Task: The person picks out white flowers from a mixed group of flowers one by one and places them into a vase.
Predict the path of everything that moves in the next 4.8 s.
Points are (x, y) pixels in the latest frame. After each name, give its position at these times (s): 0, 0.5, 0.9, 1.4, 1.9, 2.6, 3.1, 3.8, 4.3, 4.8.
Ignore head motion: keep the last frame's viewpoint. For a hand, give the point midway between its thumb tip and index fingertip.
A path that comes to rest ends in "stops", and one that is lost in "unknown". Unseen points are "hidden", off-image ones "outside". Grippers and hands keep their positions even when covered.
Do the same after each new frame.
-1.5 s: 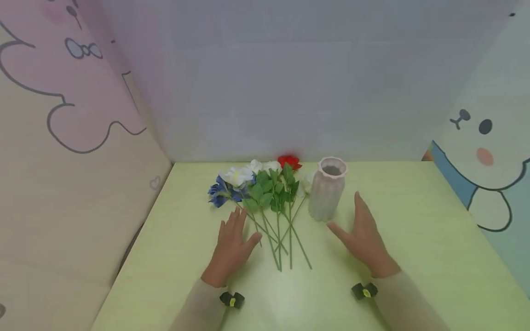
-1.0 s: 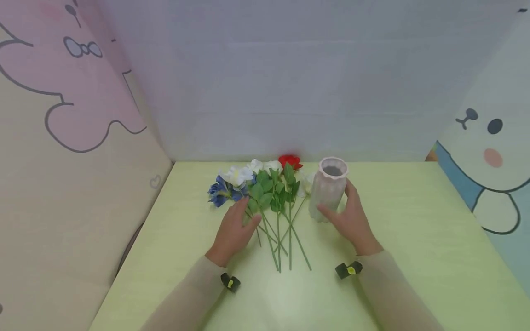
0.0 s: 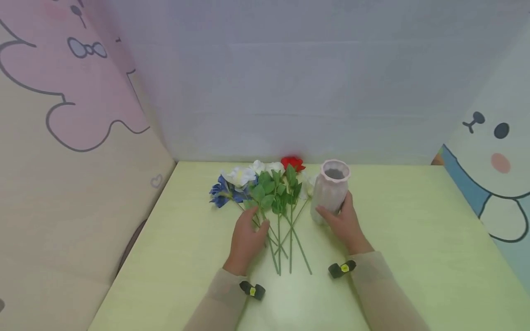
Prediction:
white iris with yellow center: (242, 181) (242, 181) (239, 181) (237, 182) (231, 180) (236, 173) (243, 173) (269, 169) (280, 154) (279, 125)
left hand: (261, 213) (253, 206) (243, 198) (242, 199) (239, 198) (246, 192) (262, 191) (277, 189) (287, 175) (289, 149)

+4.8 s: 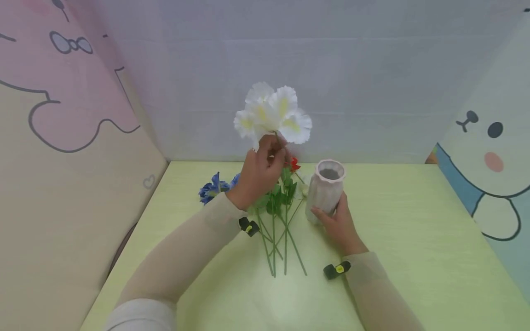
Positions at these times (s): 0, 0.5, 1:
white iris with yellow center: (272, 124) (267, 94) (275, 90)
left hand: (283, 149) (281, 121) (292, 118)

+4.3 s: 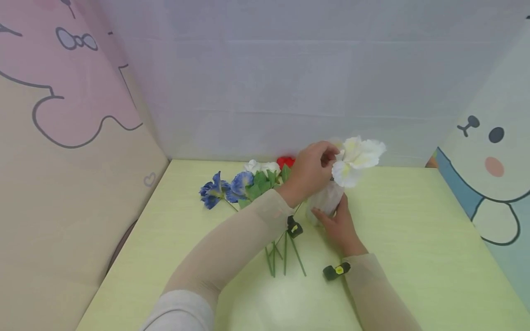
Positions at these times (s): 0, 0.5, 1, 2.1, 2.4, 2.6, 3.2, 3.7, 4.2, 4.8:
white iris with yellow center: (353, 160) (331, 168) stops
left hand: (333, 159) (315, 164) (284, 181) (270, 204) (270, 207) (271, 209) (272, 216) stops

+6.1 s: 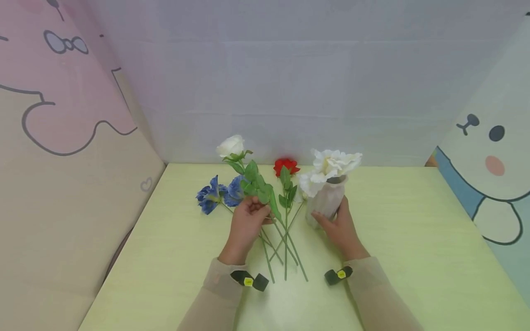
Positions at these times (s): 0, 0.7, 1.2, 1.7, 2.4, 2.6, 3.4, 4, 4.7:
large white rose with leafy stem: (254, 185) (247, 183) (238, 185) (229, 185) (227, 181) (226, 180) (208, 174) (216, 163) (229, 156)
left hand: (264, 207) (260, 201) (262, 196) (260, 192) (264, 183) (261, 178) (243, 166) (251, 157) (265, 155)

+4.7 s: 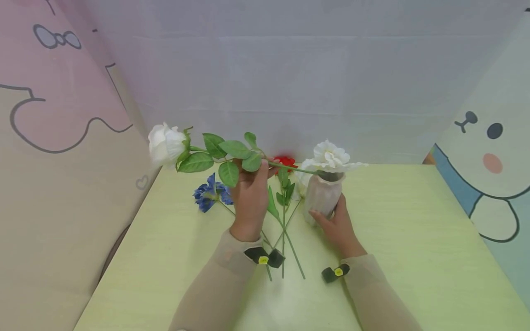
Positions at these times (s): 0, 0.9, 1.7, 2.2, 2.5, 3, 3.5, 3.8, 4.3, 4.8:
large white rose with leafy stem: (225, 154) (243, 144) (271, 128) (284, 122) (288, 124) (296, 125) (299, 127) (305, 127) (305, 121) (314, 130)
left hand: (262, 154) (284, 152) (301, 147) (303, 151) (306, 153) (312, 151) (310, 151) (311, 146) (311, 138) (317, 143)

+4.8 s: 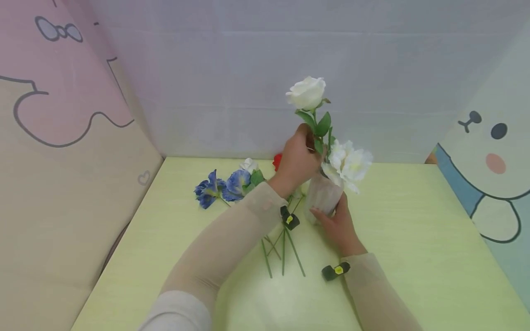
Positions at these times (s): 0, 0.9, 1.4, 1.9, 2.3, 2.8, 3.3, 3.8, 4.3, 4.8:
large white rose with leafy stem: (317, 128) (322, 146) (321, 146) stops
left hand: (320, 141) (324, 155) (322, 156) (316, 157) (299, 156) (288, 177) (286, 195) (289, 205) (286, 212) (287, 218)

